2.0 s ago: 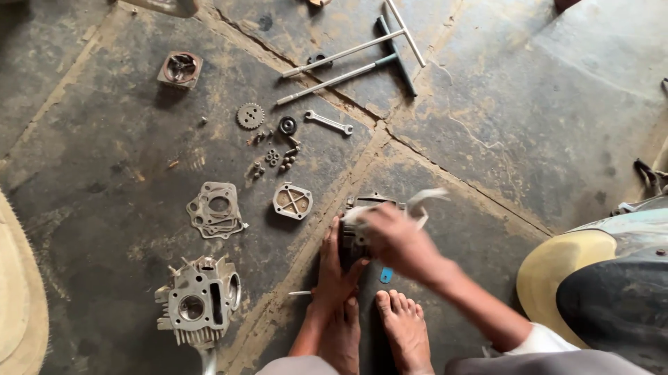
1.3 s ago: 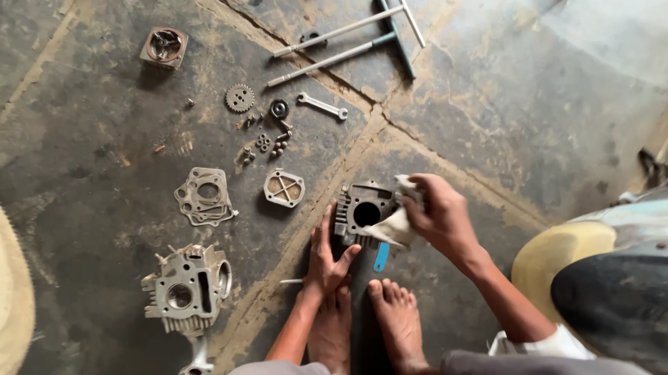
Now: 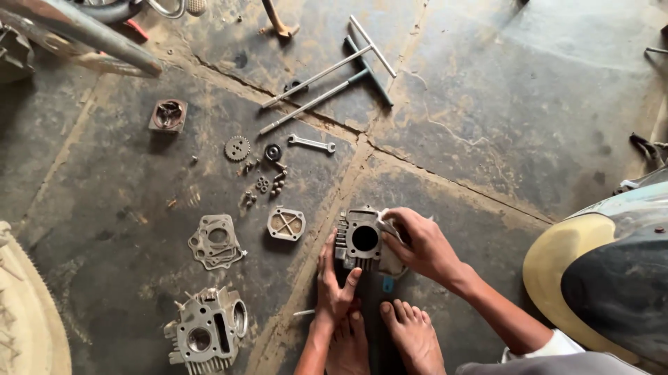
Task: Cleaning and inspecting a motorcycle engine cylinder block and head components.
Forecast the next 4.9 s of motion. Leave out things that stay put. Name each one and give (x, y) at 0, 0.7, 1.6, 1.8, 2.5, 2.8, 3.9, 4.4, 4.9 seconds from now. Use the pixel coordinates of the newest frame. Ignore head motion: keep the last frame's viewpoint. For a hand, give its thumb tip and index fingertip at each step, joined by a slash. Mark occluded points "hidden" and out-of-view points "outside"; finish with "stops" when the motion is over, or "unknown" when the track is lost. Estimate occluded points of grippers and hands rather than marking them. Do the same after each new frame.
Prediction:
dirty white cleaning rag: (392, 242) (404, 208) (399, 303) (387, 231) (389, 208) (368, 237) (408, 226) (372, 226) (373, 253)
right hand: (385, 237)/(387, 219) (387, 221)/(389, 209) (393, 279)/(386, 268) (385, 220)/(384, 208) (374, 236)/(368, 220) (367, 250)/(374, 236) (423, 238)/(405, 226) (370, 243)/(375, 225) (362, 246)/(377, 245)

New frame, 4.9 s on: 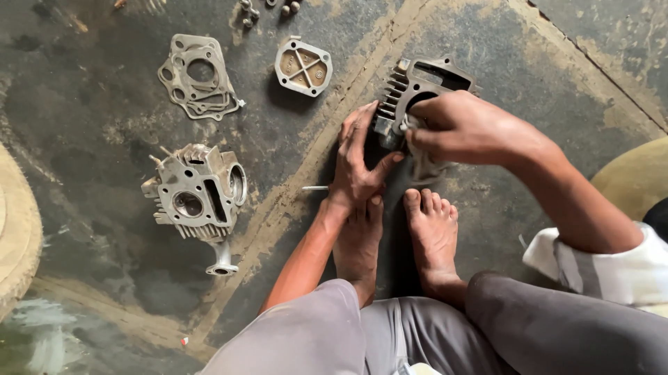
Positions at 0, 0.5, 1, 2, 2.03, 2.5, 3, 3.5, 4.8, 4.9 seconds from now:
dirty white cleaning rag: (423, 151) (483, 116) (392, 124) (420, 78) (416, 78) (432, 148) (398, 71) (456, 130) (420, 228) (447, 187)
right hand: (412, 139)/(431, 142) (493, 112)/(484, 90) (405, 136)/(406, 110) (438, 117)/(425, 91) (432, 119)/(416, 93) (448, 194)/(424, 174) (416, 101)/(409, 87) (469, 160)/(468, 137) (449, 213)/(426, 193) (464, 187)/(443, 168)

